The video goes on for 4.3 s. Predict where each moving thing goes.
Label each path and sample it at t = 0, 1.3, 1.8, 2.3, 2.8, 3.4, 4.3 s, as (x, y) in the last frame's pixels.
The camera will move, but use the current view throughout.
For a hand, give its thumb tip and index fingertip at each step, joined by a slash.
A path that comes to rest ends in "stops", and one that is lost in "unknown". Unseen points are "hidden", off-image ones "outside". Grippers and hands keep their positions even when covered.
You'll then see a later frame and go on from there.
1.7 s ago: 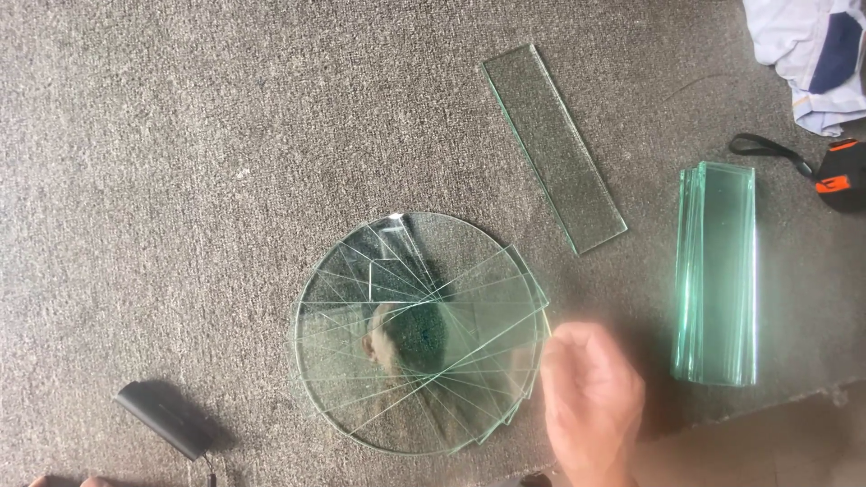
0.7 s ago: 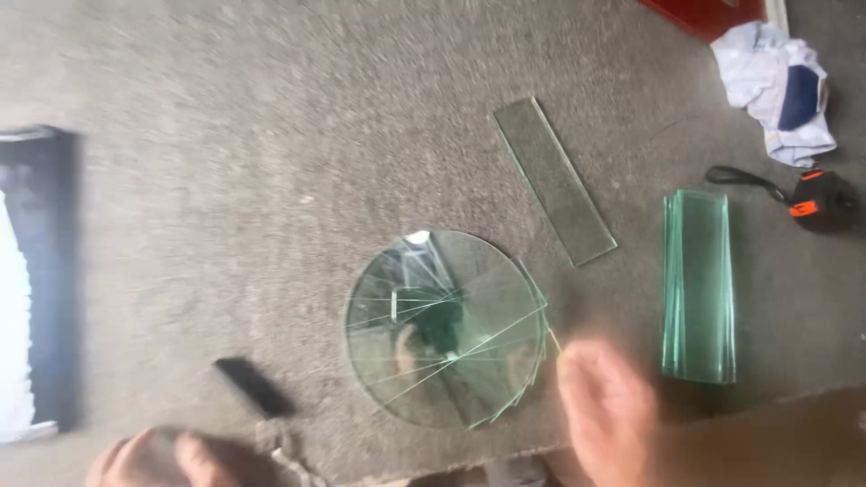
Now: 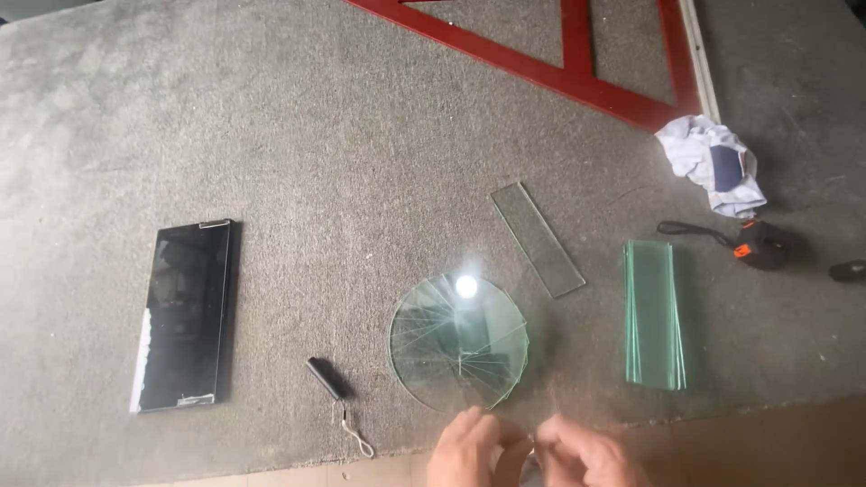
thin bent wooden stick: (532, 441) (400, 332) (388, 334) stops
left hand: (529, 439)/(515, 443) (377, 404)/(385, 400) (377, 358)/(387, 352) (388, 350)/(394, 353) stops
right hand: (536, 451)/(536, 469) (412, 320)/(413, 328) (397, 324)/(402, 327) (397, 323)/(403, 329) (397, 323)/(401, 329) (399, 323)/(406, 337) (398, 326)/(408, 339)

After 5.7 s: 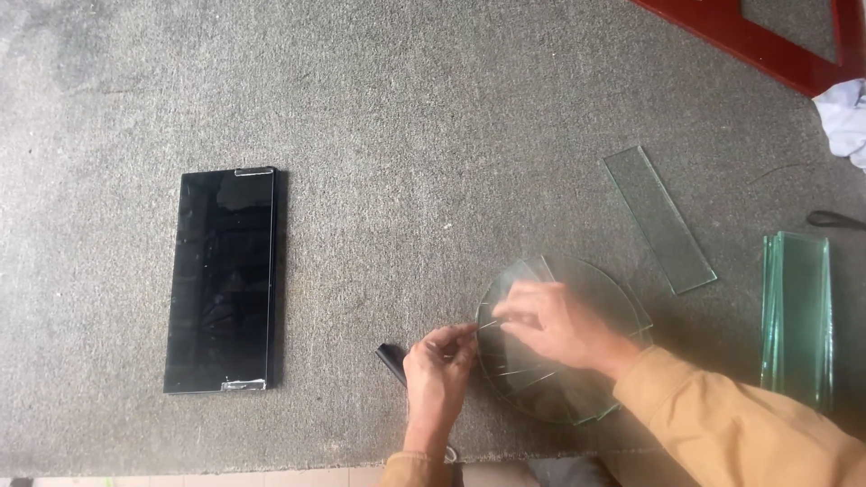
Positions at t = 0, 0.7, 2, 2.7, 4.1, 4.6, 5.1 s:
thin bent wooden stick: (479, 329) (473, 333) hidden (402, 287) stops
small black flashlight with strap: (391, 361) (391, 361) (391, 361) (391, 361) (462, 371) (565, 367) (464, 355)
left hand: (475, 340)/(476, 327) (465, 336)/(475, 332) (423, 306)/(417, 301) (364, 319)/(356, 330) (498, 389)/(494, 378) (571, 371)/(578, 343) (482, 348)/(471, 342)
right hand: (500, 327)/(492, 319) (570, 344)/(559, 328) (725, 294)/(725, 272) (664, 276)/(699, 234) (622, 415)/(621, 395) unknown

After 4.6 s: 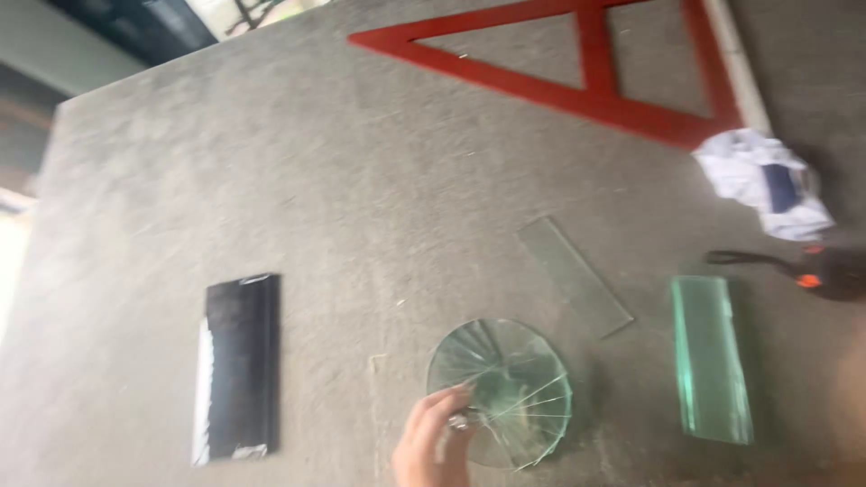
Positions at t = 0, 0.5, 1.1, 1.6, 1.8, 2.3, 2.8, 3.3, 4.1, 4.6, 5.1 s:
small black flashlight with strap: (459, 418) (400, 413) (365, 419) stops
black glue bottle: hidden hidden (531, 466) outside (505, 484) (510, 486) (536, 454) (532, 415) (530, 412) (535, 407) (545, 403)
small black bottle cap: hidden hidden (498, 448) (468, 476) (469, 476) (474, 474) (421, 447) hidden hidden hidden hidden
left hand: (474, 421)/(472, 397) (420, 406)/(413, 402) (462, 439)/(455, 415) (462, 465)/(449, 475) (454, 466)/(452, 474) (457, 478)/(463, 464) (399, 437)/(394, 437) (411, 447)/(409, 468) (415, 451)/(413, 469) stops

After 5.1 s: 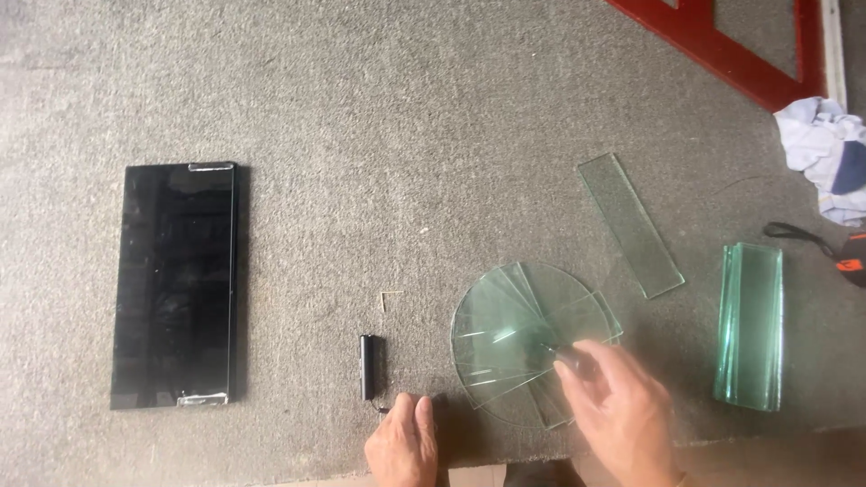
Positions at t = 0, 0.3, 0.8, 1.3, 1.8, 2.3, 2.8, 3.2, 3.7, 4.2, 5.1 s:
black glue bottle: (571, 358) (572, 358) (572, 359) (572, 358) (604, 355) (614, 438) (711, 441) (707, 447) hidden hidden hidden
small black bottle cap: hidden hidden hidden hidden hidden (540, 438) (611, 427) hidden hidden hidden hidden
left hand: (425, 402)/(418, 421) (426, 403)/(419, 424) (428, 402)/(419, 420) (428, 401)/(419, 414) (426, 397)/(417, 405) (555, 439)/(547, 460) (687, 439)/(638, 383) (738, 473)/(725, 459) (851, 475)/(727, 453) (753, 457)/(716, 446) (545, 417)/(536, 423)
right hand: (562, 375)/(575, 347) (563, 373)/(576, 348) (563, 374)/(575, 349) (564, 374)/(576, 348) (594, 368)/(606, 344) (650, 455)/(631, 444) (750, 454)/(719, 440) (749, 482)/(713, 445) (686, 378)/(681, 418) (676, 445)/(644, 381) (831, 319)/(837, 300)

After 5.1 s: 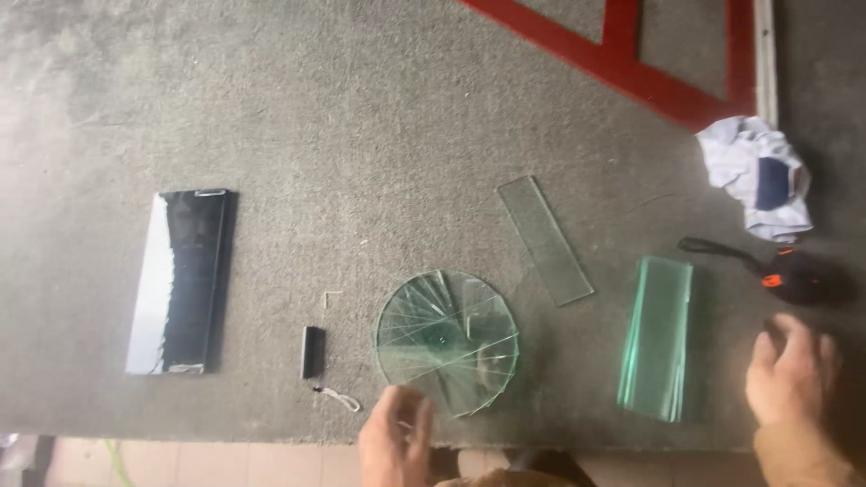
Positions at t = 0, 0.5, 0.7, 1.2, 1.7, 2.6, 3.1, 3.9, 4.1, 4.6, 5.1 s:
clear rectangular glass strip: (545, 239) (545, 239) (545, 235) (497, 328) (440, 348) (445, 346) stops
left hand: (430, 401)/(427, 406) (377, 402)/(377, 404) (376, 400)/(377, 404) (352, 336)/(362, 333) (380, 313)/(382, 321) (389, 306)/(393, 303) (390, 310)/(391, 304) (390, 309)/(380, 318) (390, 311)/(376, 322) stops
right hand: (765, 338)/(775, 319) (544, 293)/(588, 255) (543, 290)/(583, 263) (545, 338)/(545, 343) (500, 386)/(502, 382) (505, 379)/(507, 389) (506, 378)/(506, 390) (504, 376)/(510, 393) (505, 375)/(511, 395) (504, 375)/(512, 390) (507, 373)/(516, 385)

